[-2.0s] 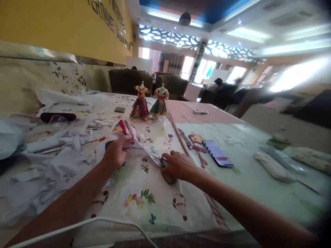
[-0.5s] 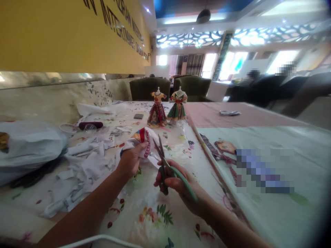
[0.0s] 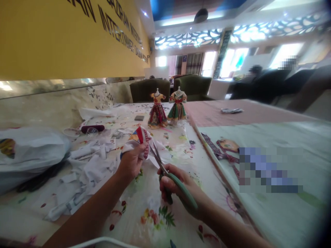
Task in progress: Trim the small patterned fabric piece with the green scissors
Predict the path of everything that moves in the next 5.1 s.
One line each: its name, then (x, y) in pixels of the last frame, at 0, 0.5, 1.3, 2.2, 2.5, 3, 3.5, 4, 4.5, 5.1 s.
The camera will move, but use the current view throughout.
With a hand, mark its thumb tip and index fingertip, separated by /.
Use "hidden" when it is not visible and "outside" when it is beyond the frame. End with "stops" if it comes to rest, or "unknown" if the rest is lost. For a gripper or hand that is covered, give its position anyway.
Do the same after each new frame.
green-handled scissors: (168, 176) (172, 174) (173, 173) stops
red, blue and white patterned fabric piece: (140, 141) (146, 146) (148, 150) stops
left hand: (150, 144)/(144, 141) (160, 149)/(158, 152) (164, 152)/(162, 158) (165, 158)/(163, 162) (164, 163)/(162, 160) (164, 164)/(162, 157) (164, 152)/(162, 157) (161, 152)/(163, 159) (164, 156)/(164, 160) (164, 155)/(159, 162)
right hand: (160, 178)/(161, 177) (161, 174)/(163, 172) (163, 172)/(165, 173) (164, 172)/(165, 173) (164, 172)/(164, 173) (164, 171)/(164, 172) (165, 170)/(164, 171) stops

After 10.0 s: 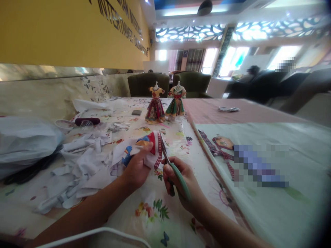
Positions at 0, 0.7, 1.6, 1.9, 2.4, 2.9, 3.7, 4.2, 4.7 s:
red, blue and white patterned fabric piece: (144, 147) (149, 149) (141, 146) (139, 143) (139, 143) (140, 142) (142, 151) (141, 149) (142, 146)
left hand: (155, 143)/(155, 146) (147, 141)/(151, 138) (147, 139)/(150, 140) (151, 142)/(150, 140) (150, 143)/(150, 140) (154, 144)/(152, 143) (153, 141)/(153, 145) (149, 141)/(149, 139) (154, 145)/(153, 141)
right hand: (162, 164)/(163, 167) (160, 163)/(163, 166) (156, 169)/(160, 168) (158, 168)/(160, 168) (159, 167)/(160, 167) (162, 165)/(160, 167) (156, 169)/(159, 166) (156, 168)/(159, 167) (159, 167)/(160, 165)

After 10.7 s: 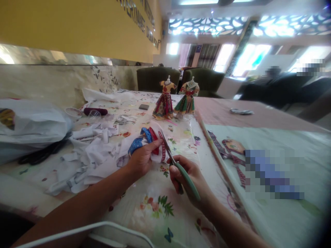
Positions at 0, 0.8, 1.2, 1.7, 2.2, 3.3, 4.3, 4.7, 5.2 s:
left hand: (163, 139)/(162, 136) (166, 139)/(164, 138) (166, 140)/(164, 138) (167, 140)/(163, 137) (167, 141)/(165, 139) (167, 142)/(166, 140) (167, 142)/(168, 142) stops

